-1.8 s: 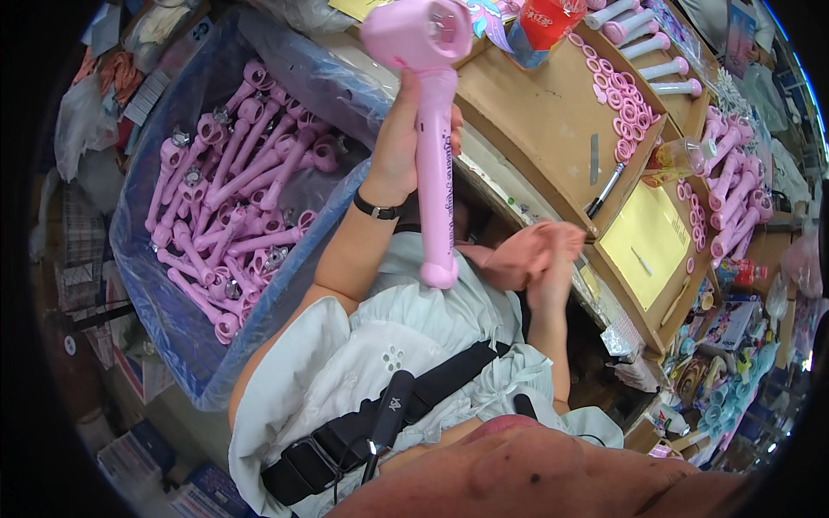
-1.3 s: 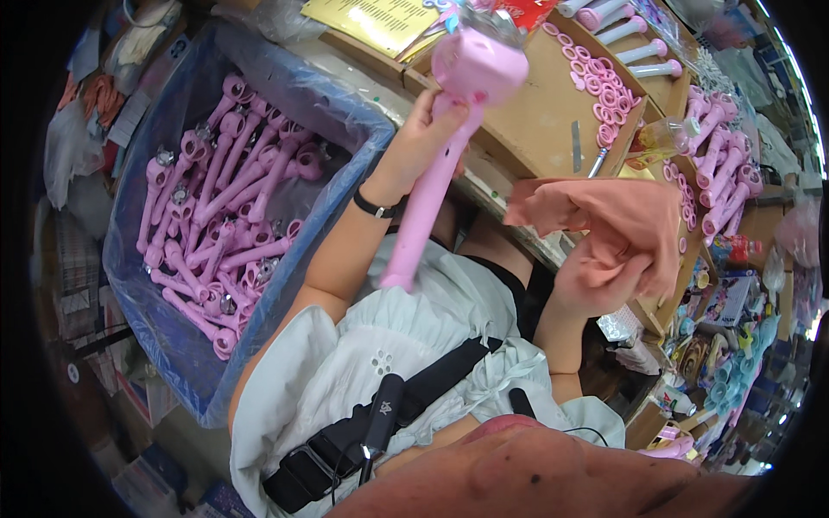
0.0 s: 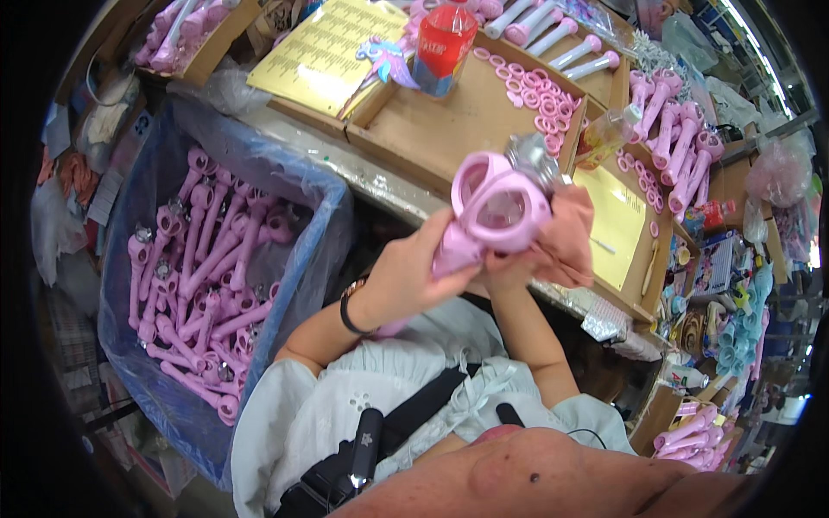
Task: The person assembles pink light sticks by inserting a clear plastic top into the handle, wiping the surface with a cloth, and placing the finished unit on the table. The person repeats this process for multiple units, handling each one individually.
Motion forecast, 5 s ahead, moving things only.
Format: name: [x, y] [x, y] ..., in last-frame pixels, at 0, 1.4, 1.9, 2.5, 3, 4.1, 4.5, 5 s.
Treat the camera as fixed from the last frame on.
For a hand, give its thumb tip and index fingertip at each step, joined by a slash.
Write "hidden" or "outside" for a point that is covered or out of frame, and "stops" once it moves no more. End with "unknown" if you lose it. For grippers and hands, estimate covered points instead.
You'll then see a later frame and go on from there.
pink light stick with silver crown: [460, 246] [461, 245] [445, 235] [433, 242] [405, 225] [416, 189] [407, 188] [412, 195]
salmon wiping cloth: [565, 236] [549, 216] [535, 214] [476, 220] [596, 186] [496, 142] stops
left hand: [472, 274]/[457, 211] [471, 259]/[463, 206] [443, 216]/[459, 190] [432, 188]/[459, 200] [383, 175]/[431, 210] [428, 208]/[433, 173] [364, 170]/[419, 144] [405, 191]/[420, 158]
right hand: [498, 229]/[497, 209] [553, 180]/[519, 161] [539, 205]/[526, 165] [439, 243]/[452, 208] [609, 179]/[609, 153] [416, 300]/[431, 263] [417, 308]/[430, 267] [417, 310]/[430, 269]

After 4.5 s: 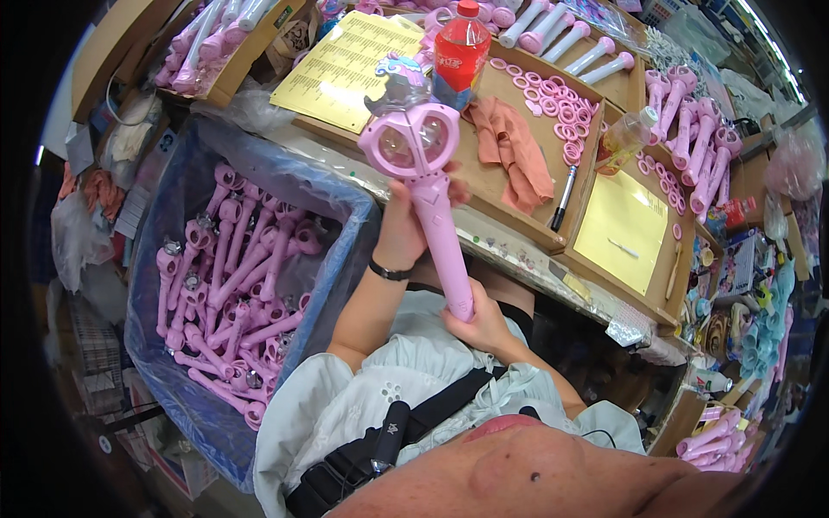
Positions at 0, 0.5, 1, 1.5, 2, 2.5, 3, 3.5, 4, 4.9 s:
pink light stick with silver crown: [431, 201] [437, 208] [380, 203] [435, 216] [426, 207] [427, 213] [433, 219] [445, 225] [412, 210] [440, 202]
thin metal tool with white grip: [623, 247] [623, 247] [623, 248] [488, 214] [464, 209] [480, 221] [478, 238] [493, 260] hidden hidden
left hand: [389, 186]/[441, 158] [430, 204]/[443, 171] [329, 177]/[381, 141] [390, 181]/[449, 154] [437, 189]/[416, 148] [462, 233]/[396, 170] [466, 249]/[402, 181] [467, 248]/[416, 187] [331, 197]/[408, 143] [418, 204]/[443, 175]
right hand: [444, 317]/[456, 277] [444, 319]/[456, 279] [626, 255]/[631, 244] [524, 214]/[523, 207] [498, 214]/[494, 200] [497, 223]/[498, 219] [492, 239]/[494, 228] [507, 230]/[485, 248] [431, 322]/[438, 289] [436, 314]/[447, 287]

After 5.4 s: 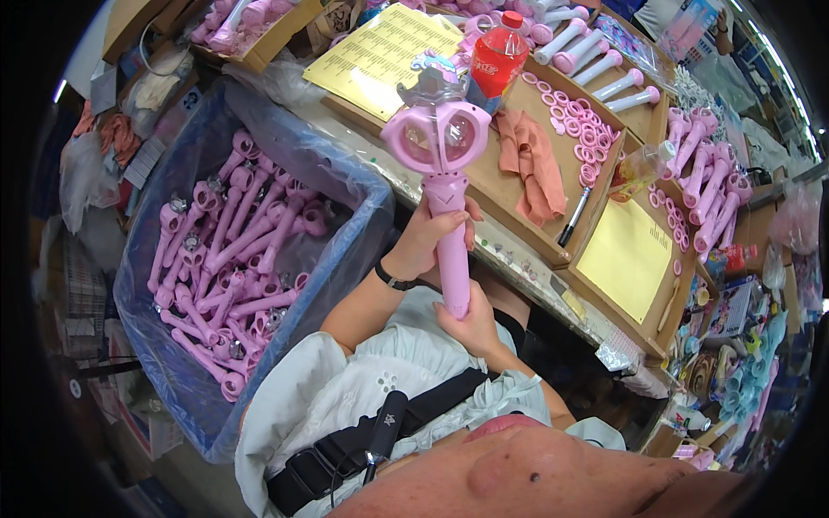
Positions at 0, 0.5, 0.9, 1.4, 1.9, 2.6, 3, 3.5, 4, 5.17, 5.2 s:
pink light stick with silver crown: [446, 197] [400, 212] [405, 212] [464, 207] [470, 205] [462, 199] [452, 200] [457, 199] [456, 197] [445, 201] [444, 201]
thin metal tool with white grip: hidden [470, 264] [499, 219] [543, 146] hidden hidden hidden hidden hidden [470, 190] [470, 190]
left hand: [458, 215]/[472, 203] [321, 198]/[424, 148] [321, 203]/[427, 153] [420, 161]/[494, 180] [482, 229]/[492, 197] [477, 221]/[478, 184] [410, 177]/[467, 154] [471, 221]/[464, 179] [429, 168]/[467, 150] [397, 166]/[452, 145] [399, 166]/[450, 146]
right hand: [435, 308]/[452, 281] [443, 307]/[462, 277] [441, 316]/[457, 284] [533, 185]/[534, 156] [531, 180]/[530, 150] [435, 311]/[446, 283] [435, 314]/[444, 286] [439, 311]/[449, 285] [439, 313]/[447, 288] [487, 214]/[490, 202] [486, 213]/[489, 201]

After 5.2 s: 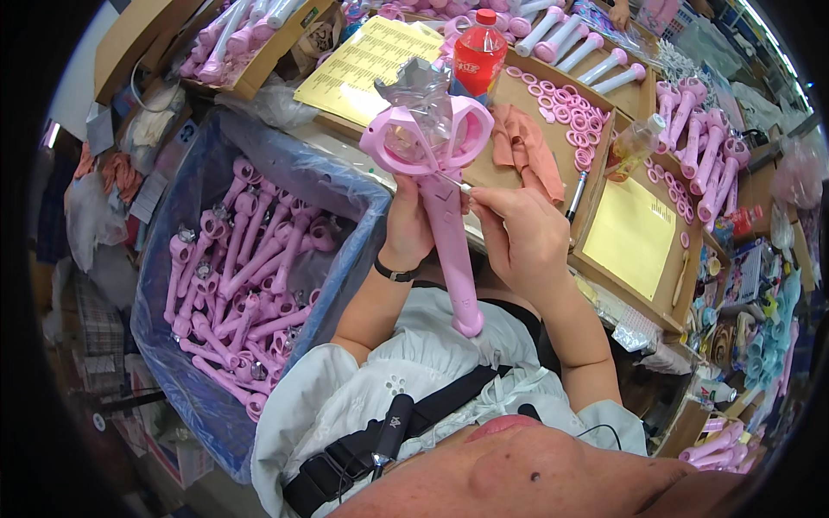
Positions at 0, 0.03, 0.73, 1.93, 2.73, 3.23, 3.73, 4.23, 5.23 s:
pink light stick with silver crown: [442, 201] [441, 201] [464, 206] [424, 195] [448, 193] [443, 196] [422, 209] [442, 186] [412, 221]
thin metal tool with white grip: [462, 186] [462, 187] [516, 208] [488, 287] [495, 288] [494, 294] [493, 297] [497, 287] [616, 227]
left hand: [391, 172]/[442, 147] [393, 172]/[440, 148] [488, 203]/[440, 143] [363, 173]/[429, 139] [452, 205]/[465, 178] [452, 209]/[457, 171] [362, 192]/[430, 149] [417, 156]/[373, 125] [346, 196]/[417, 167]
right hand: [482, 207]/[482, 195] [481, 206]/[481, 194] [523, 215]/[523, 210] [441, 306]/[471, 287] [451, 303]/[480, 291] [453, 308]/[480, 295] [456, 317]/[481, 297] [475, 293]/[499, 278] [610, 240]/[620, 238]

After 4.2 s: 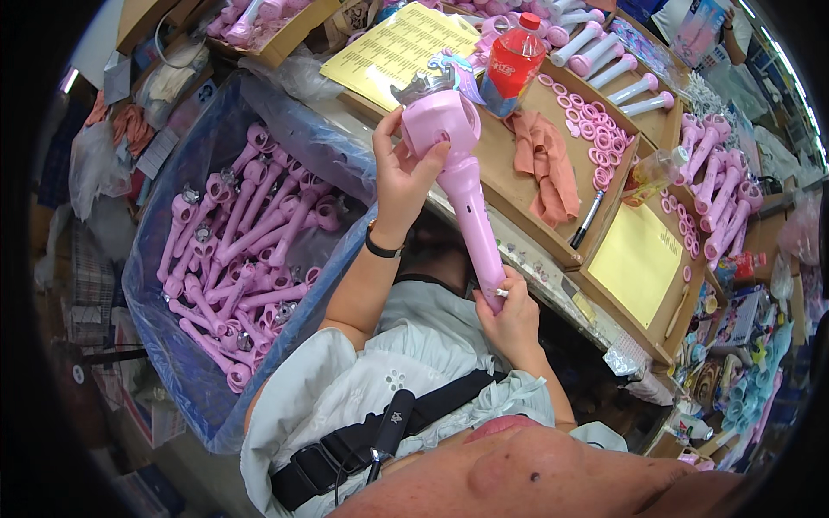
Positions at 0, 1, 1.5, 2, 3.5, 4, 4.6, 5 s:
pink light stick with silver crown: [461, 184] [426, 214] [429, 220] [438, 220] [458, 235] [429, 206] [463, 227] [462, 228]
thin metal tool with white grip: [500, 293] [625, 250] [612, 265] stops
left hand: [442, 150]/[401, 111] [362, 179]/[439, 160] [367, 181]/[440, 161] [378, 178]/[447, 164] [410, 201]/[464, 187] [372, 214]/[402, 175] [429, 227]/[449, 200] [448, 233]/[452, 205]
right hand: [476, 296]/[503, 284] [616, 262]/[626, 262] [654, 246]/[666, 231] [662, 244]/[670, 231] [705, 259]/[680, 255] [692, 250]/[697, 241] [562, 248]/[564, 244] [555, 249]/[558, 244]

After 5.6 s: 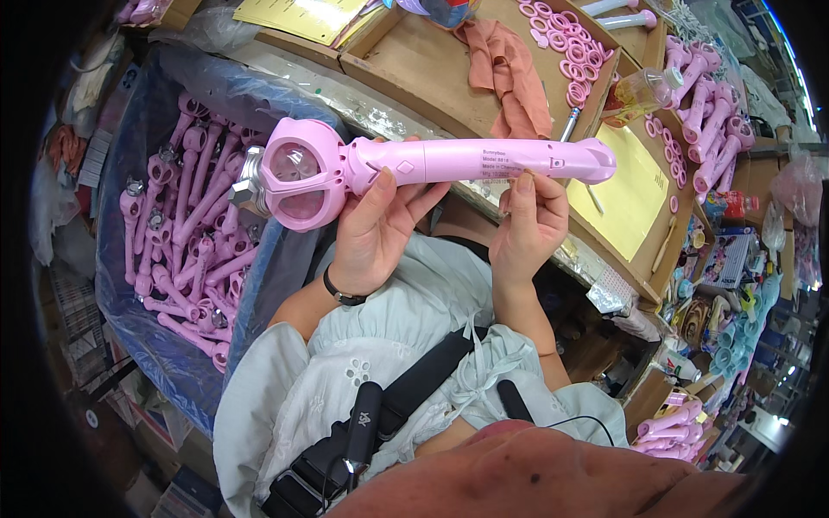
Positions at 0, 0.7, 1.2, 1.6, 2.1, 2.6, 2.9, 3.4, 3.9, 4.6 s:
pink light stick with silver crown: [404, 163] [403, 165] [398, 169] [386, 191] [443, 46] [446, 51] [455, 57] [440, 83] [433, 113] [715, 58]
left hand: [383, 172]/[390, 136] [383, 174]/[387, 137] [389, 184]/[380, 140] [397, 220]/[358, 146] [419, 99]/[412, 42] [391, 118]/[496, 85] [424, 138]/[486, 119] [460, 181]/[484, 147] [448, 125]/[453, 96] [367, 142]/[377, 132]
right hand: [524, 183]/[527, 175] [521, 185]/[525, 176] [514, 181]/[522, 174] [525, 171]/[557, 161] [445, 204]/[471, 167] [417, 251]/[420, 213] [428, 232]/[439, 199] [424, 257]/[429, 225] [430, 244]/[451, 216] [689, 107]/[691, 107]

